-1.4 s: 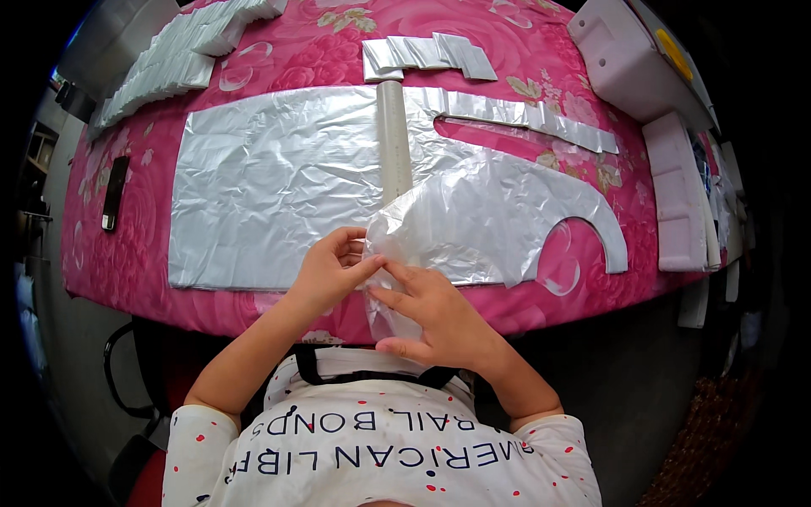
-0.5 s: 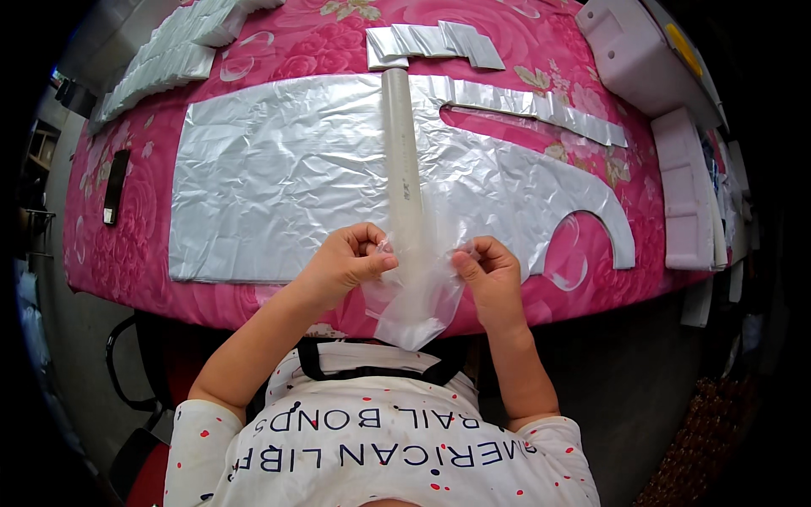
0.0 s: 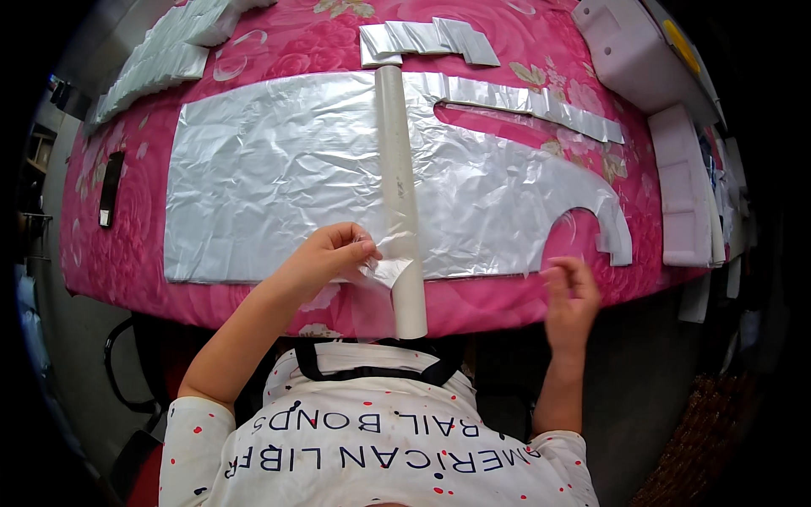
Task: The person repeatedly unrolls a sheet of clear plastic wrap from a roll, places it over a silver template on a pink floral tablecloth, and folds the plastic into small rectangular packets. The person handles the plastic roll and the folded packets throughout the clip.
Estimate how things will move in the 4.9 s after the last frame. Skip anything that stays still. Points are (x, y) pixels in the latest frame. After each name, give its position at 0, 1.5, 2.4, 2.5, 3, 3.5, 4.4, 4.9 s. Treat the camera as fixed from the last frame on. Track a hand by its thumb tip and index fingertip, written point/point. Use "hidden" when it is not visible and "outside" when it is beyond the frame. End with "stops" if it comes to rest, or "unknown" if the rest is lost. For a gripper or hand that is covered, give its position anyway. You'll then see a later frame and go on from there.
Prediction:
off-white plastic tube: (399, 190) (412, 206) (411, 207) (411, 207) (411, 207) (409, 210) (238, 210) (196, 205)
thin translucent plastic apron: (348, 190) (341, 171) (349, 163) (343, 160) (314, 169) (289, 177) (234, 199) (199, 184)
left hand: (373, 242)/(370, 250) (393, 226)/(395, 178) (391, 228)/(392, 181) (391, 227)/(393, 180) (403, 225)/(404, 178) (367, 98)/(384, 106) (152, 268)/(172, 254) (227, 311)/(180, 276)
right hand: (551, 277)/(556, 271) (418, 161)/(419, 182) (627, 62)/(617, 46) (569, 6)/outside (174, 209)/(181, 191) (419, 226)/(412, 188) (236, 232)/(224, 202) (180, 205)/(174, 172)

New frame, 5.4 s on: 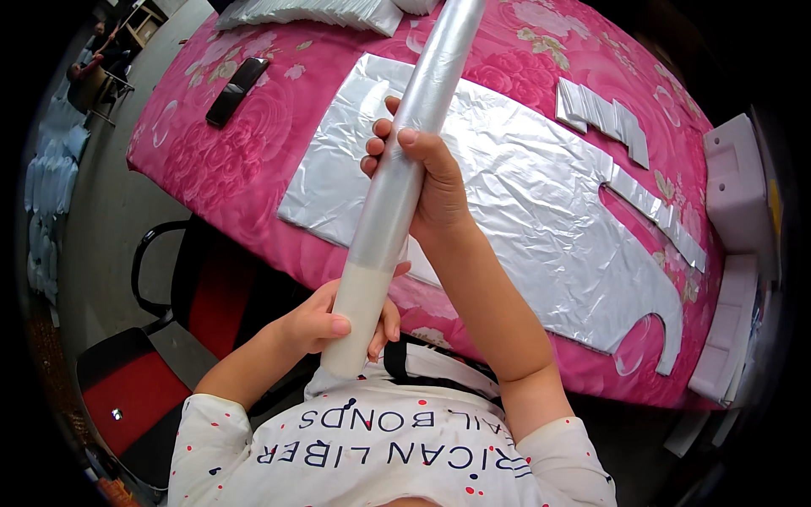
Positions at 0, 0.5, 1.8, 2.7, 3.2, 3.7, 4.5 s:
off-white plastic tube: (395, 190) (471, 175) (492, 194) (441, 270) (440, 276) (442, 279) (467, 276)
thin translucent plastic apron: (413, 137) (488, 153) (511, 174) (477, 248) (476, 253) (478, 258) (514, 233)
left hand: (352, 323)/(404, 268) (434, 317)/(428, 286) (415, 251)/(447, 272) (401, 310)/(387, 330) (393, 306)/(381, 335) (395, 315)/(383, 339) (438, 293)/(443, 252)
right hand: (402, 131)/(392, 103) (483, 239)/(445, 174) (436, 297)/(440, 271) (406, 310)/(427, 284) (553, 194)/(551, 202) (556, 200)/(553, 206) (585, 174)/(583, 177)

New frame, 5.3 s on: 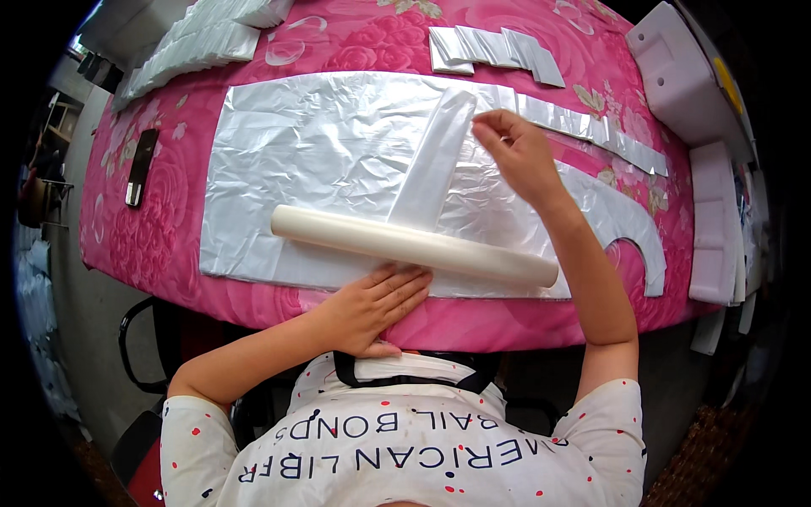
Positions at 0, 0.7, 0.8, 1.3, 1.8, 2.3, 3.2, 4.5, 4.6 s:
off-white plastic tube: (413, 247) (551, 172) (498, 203) (435, 123) stops
thin translucent plastic apron: (424, 193) (426, 198) (424, 205) (424, 212) (421, 227) (421, 245) (426, 196) (421, 209) (420, 208)
left hand: (405, 354)/(422, 287) (409, 342)/(429, 272) (414, 337)/(430, 271) (434, 349)/(445, 291) (402, 339)/(413, 320) (396, 294)/(415, 259) (438, 269)/(423, 207) (408, 234)/(394, 196) (409, 229)/(391, 190)
right hand: (473, 137)/(475, 129) (555, 203)/(562, 161) (519, 235)/(517, 193) (456, 143)/(439, 108) (457, 247)/(427, 225) (444, 267)/(423, 247) (438, 217)/(446, 215) (445, 221)/(444, 224) (444, 220)/(446, 224)

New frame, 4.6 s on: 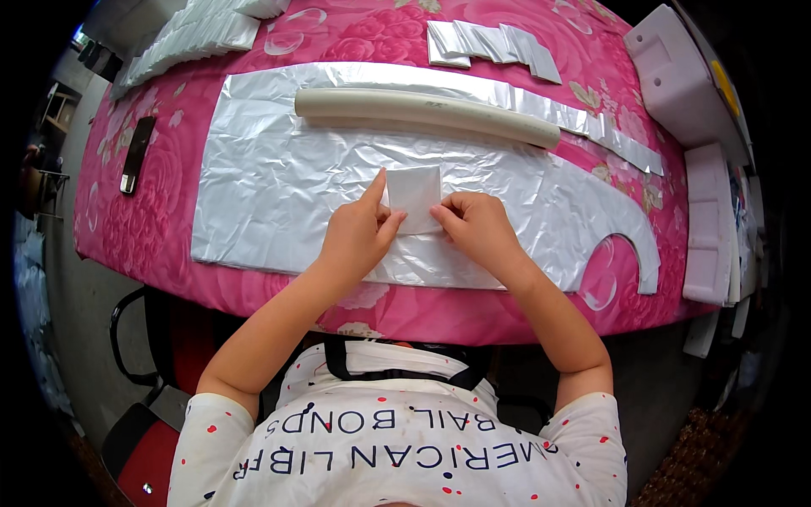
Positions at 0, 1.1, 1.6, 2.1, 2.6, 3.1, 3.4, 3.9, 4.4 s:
off-white plastic tube: (431, 110) (431, 110) (431, 110) (431, 110) (431, 110) (429, 188) (464, 200) (466, 207) (468, 206)
thin translucent plastic apron: (413, 199) (411, 200) (483, 118) (537, 62) (553, 74) stops
thin translucent plastic apron: (374, 167) (374, 167) (374, 167) (374, 167) (374, 167) (374, 167) (374, 167) (510, 192) (420, 190)
left hand: (401, 219)/(384, 180) (368, 267)/(364, 234) (306, 339)/(313, 336) (345, 323)/(323, 264) (347, 321)/(318, 256) (446, 275)/(460, 208) (475, 293)/(482, 239) (477, 303)/(486, 256) (460, 244)/(460, 233)
right hand: (436, 211)/(438, 215) (393, 205)/(396, 165) (287, 347)/(270, 311) (547, 68)/(544, 69) (520, 96)/(530, 81) (494, 255)/(493, 219) (623, 231)/(631, 215) (641, 242)/(645, 239) (465, 306)/(467, 259)

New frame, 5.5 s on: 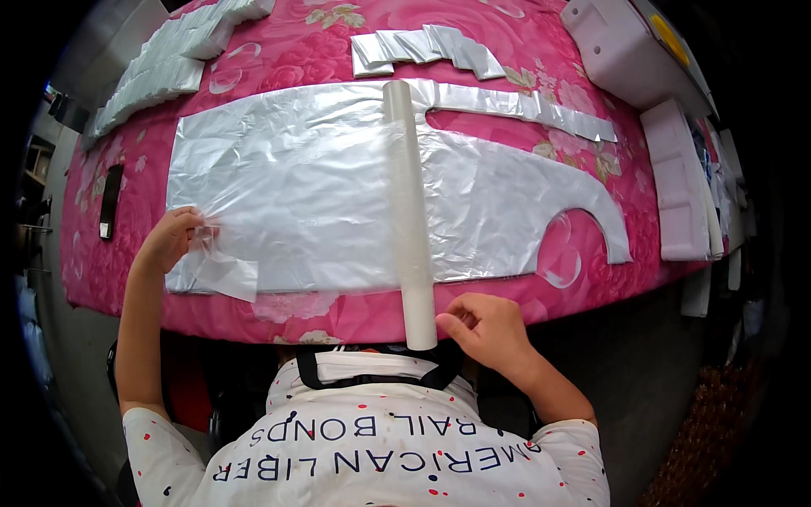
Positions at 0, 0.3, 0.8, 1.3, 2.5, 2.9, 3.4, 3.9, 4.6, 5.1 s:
off-white plastic tube: (408, 205) (415, 208) (413, 216) (413, 214) (413, 214) (417, 215) (257, 207) (197, 230) (245, 211) (295, 218)
thin translucent plastic apron: (329, 203) (331, 194) (336, 192) (341, 183) (312, 190) (315, 187) (288, 181) (233, 194) (293, 154) (328, 166)
left hand: (200, 222)/(206, 216) (231, 196)/(238, 172) (393, 237)/(394, 187) (391, 237)/(391, 188) (376, 200)/(373, 160) (357, 95)/(386, 111) (165, 191)/(192, 185) (199, 305)/(177, 282) (252, 331)/(265, 313) (292, 324)/(303, 297)
right hand: (445, 313)/(459, 309) (414, 334)/(440, 334) (415, 277)/(436, 290) (473, 78)/(452, 77) (276, 211)/(271, 169) (432, 260)/(422, 216) (225, 369)/(199, 342) (183, 254)/(170, 225) (208, 167)/(230, 149) (261, 193)/(277, 172)

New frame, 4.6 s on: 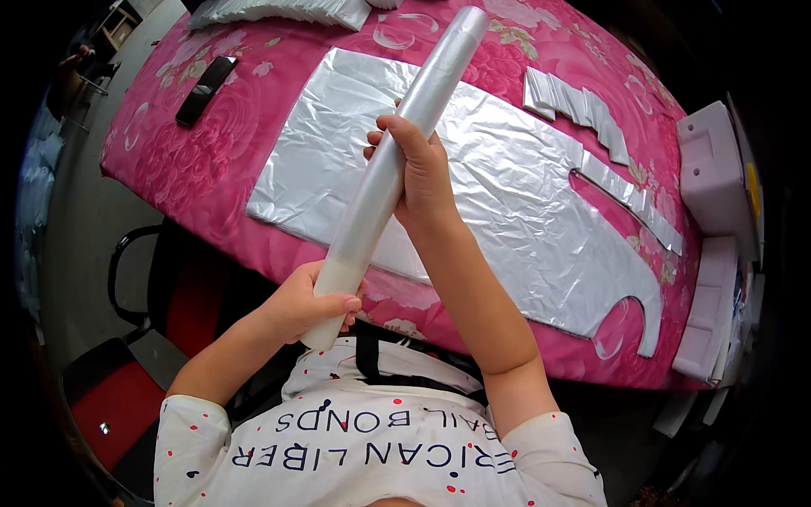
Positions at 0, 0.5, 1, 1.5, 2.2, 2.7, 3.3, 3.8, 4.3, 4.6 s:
off-white plastic tube: (387, 177) (431, 208) (433, 264) (417, 275) (365, 321) (456, 266) (469, 261) (595, 231) (502, 219) (527, 147)
thin translucent plastic apron: (407, 137) (461, 172) (467, 244) (451, 253) (548, 238) (486, 233) (493, 220) (492, 225) (483, 239) (486, 232)
left hand: (356, 303)/(363, 287) (399, 310)/(406, 285) (382, 309)/(391, 312) (351, 315)/(382, 330) (298, 362)/(321, 353) (411, 273)/(434, 243) (437, 353)/(466, 297) (439, 350)/(472, 301) (448, 353)/(477, 309) (434, 343)/(467, 317)
right hand: (388, 119)/(396, 110) (437, 175)/(438, 158) (540, 178)/(537, 173) (528, 202)/(518, 196) (620, 205)/(616, 211) (553, 168)/(551, 175) (537, 192)/(548, 168) (587, 251)/(604, 224) (521, 239)/(520, 205) (538, 166)/(538, 135)

